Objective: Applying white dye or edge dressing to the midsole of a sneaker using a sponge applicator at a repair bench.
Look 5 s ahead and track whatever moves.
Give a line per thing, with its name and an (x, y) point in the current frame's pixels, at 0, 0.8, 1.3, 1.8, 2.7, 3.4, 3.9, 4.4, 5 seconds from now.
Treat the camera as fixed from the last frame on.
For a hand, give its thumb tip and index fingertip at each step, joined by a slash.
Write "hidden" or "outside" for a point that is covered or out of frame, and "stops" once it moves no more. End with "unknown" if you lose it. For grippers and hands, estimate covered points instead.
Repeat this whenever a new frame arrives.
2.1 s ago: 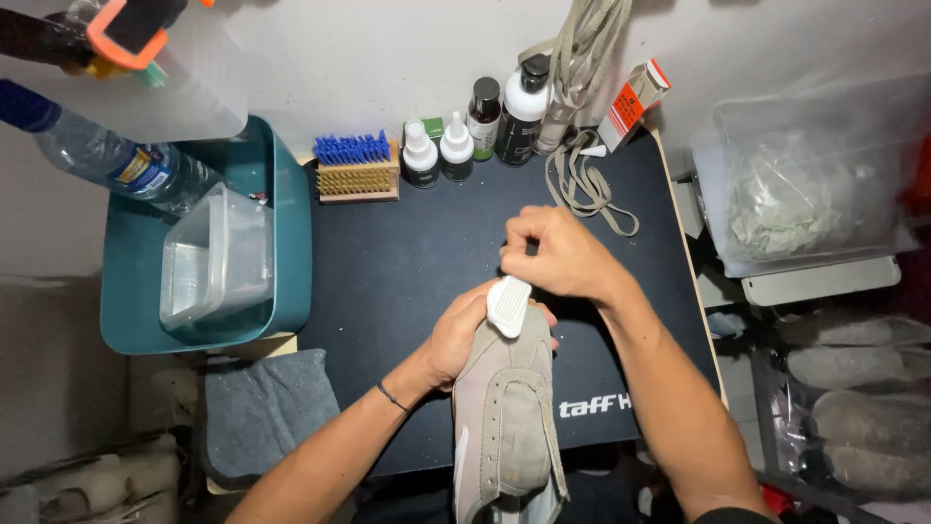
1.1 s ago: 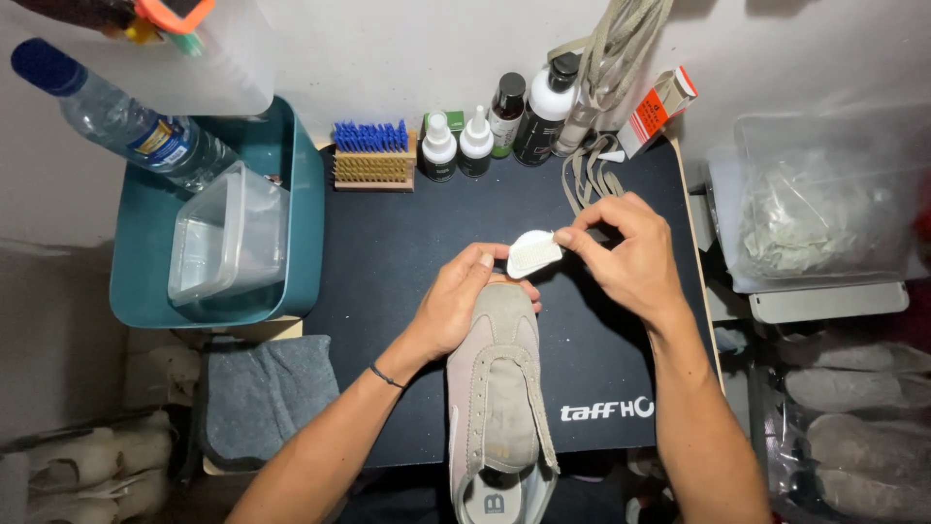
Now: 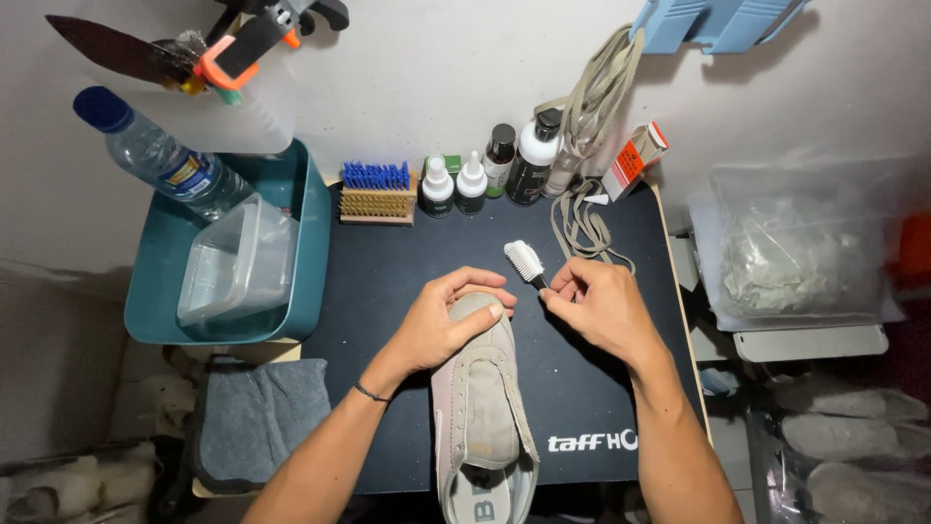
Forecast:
white-headed brush with black handle: (540, 284) (514, 259) hidden hidden hidden hidden hidden hidden hidden
small spray bottle with white top: (436, 186) (436, 186) (435, 182) (456, 195) (476, 187) stops
small spray bottle with white top: (470, 183) (470, 183) (464, 176) (487, 192) (507, 190) stops
small green box: (451, 164) (451, 164) (451, 164) (451, 164) (451, 164) (442, 191) (457, 212) (493, 236) (488, 241)
left hand: (502, 316)/(507, 284) (438, 220)/(429, 201) (442, 205)/(425, 175) (466, 214)/(448, 186) (455, 201)/(452, 176) (434, 202)/(438, 178) (451, 208)/(454, 188) (486, 257)/(486, 210) (491, 254)/(498, 210)
right hand: (547, 299)/(557, 295) (515, 258)/(513, 265) (469, 193)/(473, 158) (483, 195)/(493, 185) (502, 192)/(532, 173) (474, 211)/(475, 213) (464, 214)/(470, 194) (498, 254)/(515, 243) (499, 251)/(506, 230)

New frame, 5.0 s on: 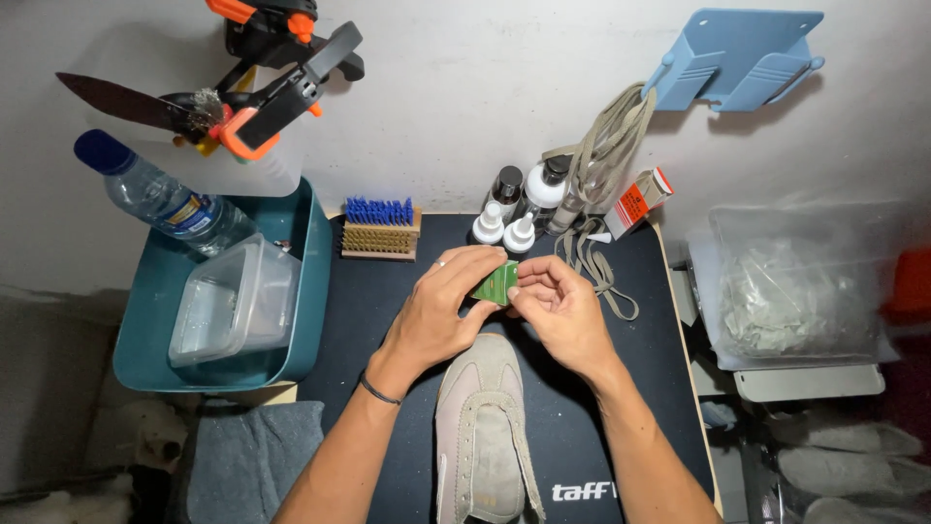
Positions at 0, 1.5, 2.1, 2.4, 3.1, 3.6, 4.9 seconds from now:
small green box: (495, 282) (492, 274) (483, 277) (480, 282) (481, 277) (477, 276) (444, 281)
left hand: (499, 299)/(508, 257) (496, 297)/(497, 244) (492, 300)/(495, 250) (494, 305)/(499, 248) (514, 310)/(492, 234) (501, 305)/(484, 235) (458, 287)/(453, 261)
right hand: (507, 295)/(513, 273) (532, 279)/(506, 270) (508, 291)/(500, 271) (510, 299)/(504, 267) (507, 302)/(488, 279) (500, 296)/(494, 280) (567, 261)/(566, 249)

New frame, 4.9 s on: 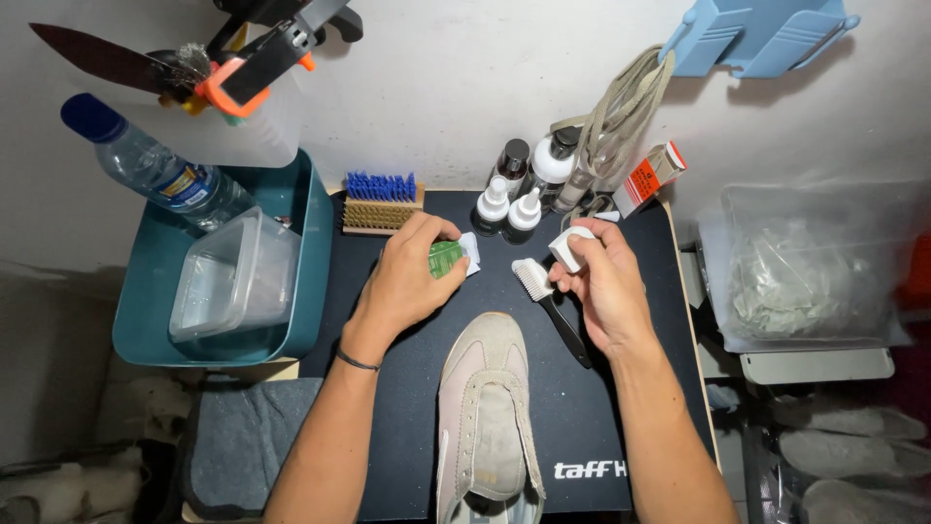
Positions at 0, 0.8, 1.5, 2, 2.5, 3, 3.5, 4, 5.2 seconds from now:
grey suede sneaker: (487, 425) (487, 425) (490, 442) (464, 448) (493, 457) (482, 462) (473, 462) stops
white eraser block: (570, 247) (574, 249) (537, 272) (554, 313) (562, 354) (556, 366) (556, 376) (516, 405) (540, 355)
left hand: (463, 263)/(457, 238) (518, 258)/(489, 278) (525, 412)/(469, 348) (500, 400)/(475, 327) (533, 439)/(502, 329) (506, 445)/(502, 340) (525, 422)/(517, 330) (528, 420)/(523, 328) (520, 433)/(520, 326)
right hand: (575, 238)/(574, 226) (559, 248)/(570, 222) (521, 283)/(539, 257) (533, 323)/(556, 295) (543, 356)/(563, 337) (552, 374)/(546, 353) (545, 392)/(554, 366) (514, 414)/(517, 387) (536, 359)/(542, 337)

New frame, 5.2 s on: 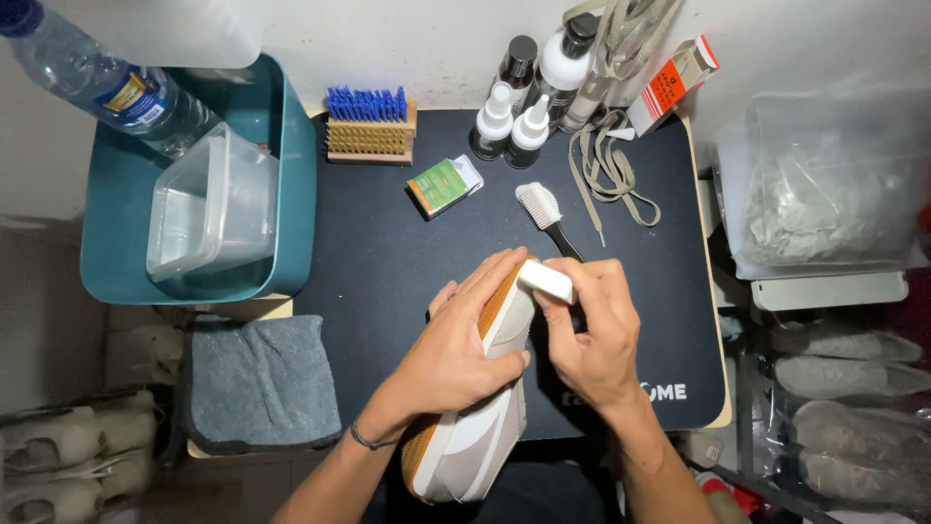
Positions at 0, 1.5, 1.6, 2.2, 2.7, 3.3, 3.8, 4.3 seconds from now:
white eraser block: (545, 281) (514, 325) (524, 320) (540, 302) (543, 292) (546, 288) (556, 281) (564, 261)
left hand: (525, 362)/(523, 252) (519, 358)/(515, 246) (526, 362)/(518, 249) (495, 289)/(514, 253) stops
right hand: (542, 286)/(548, 262) (521, 315)/(507, 309) (525, 309)/(519, 301) (540, 301)/(546, 287) (537, 295)/(551, 276) (539, 292)/(552, 273) (547, 285)/(560, 266) (558, 268)/(569, 249)

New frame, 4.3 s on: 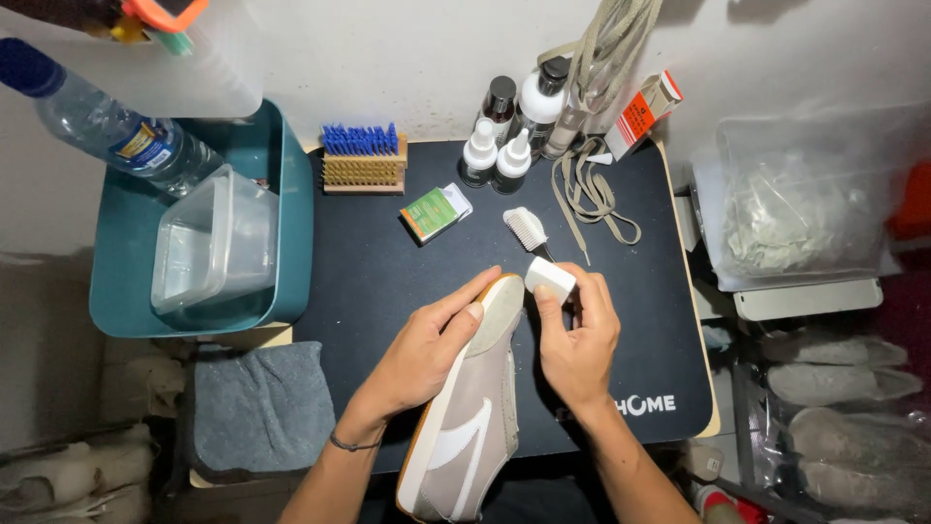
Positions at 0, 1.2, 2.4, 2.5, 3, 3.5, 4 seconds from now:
white eraser block: (550, 279) (513, 346) (557, 306) (552, 318) (543, 312) (504, 327) (496, 335)
left hand: (479, 305)/(495, 267) (508, 394)/(486, 304) (514, 383)/(493, 298) (513, 380)/(493, 298) (515, 382)/(494, 298) (510, 371)/(489, 297) (505, 375)/(486, 294)
right hand: (544, 286)/(554, 267) (501, 348)/(519, 331) (549, 307)/(563, 295) (542, 319)/(557, 303) (534, 316)/(549, 299) (494, 333)/(506, 313) (488, 341)/(498, 322)

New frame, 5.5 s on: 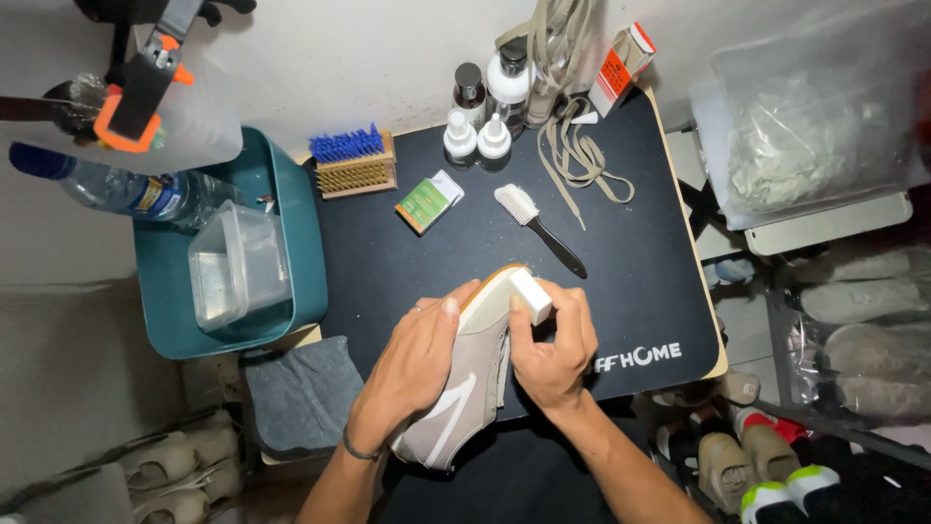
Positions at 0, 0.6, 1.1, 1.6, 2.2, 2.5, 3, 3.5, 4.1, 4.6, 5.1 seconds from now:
white eraser block: (529, 294) (496, 334) (479, 343) (502, 322) (537, 277) (511, 299) (500, 312) (471, 341) (514, 299) (508, 318) (511, 322)
right hand: (520, 295)/(532, 290) (488, 335)/(497, 323) (466, 342)/(481, 330) (496, 324)/(503, 312) (529, 279)/(539, 263) (504, 305)/(510, 285) (512, 306)/(500, 297) (483, 334)/(465, 330) (534, 295)/(520, 286) (513, 312)/(516, 303) (515, 319)/(519, 309)

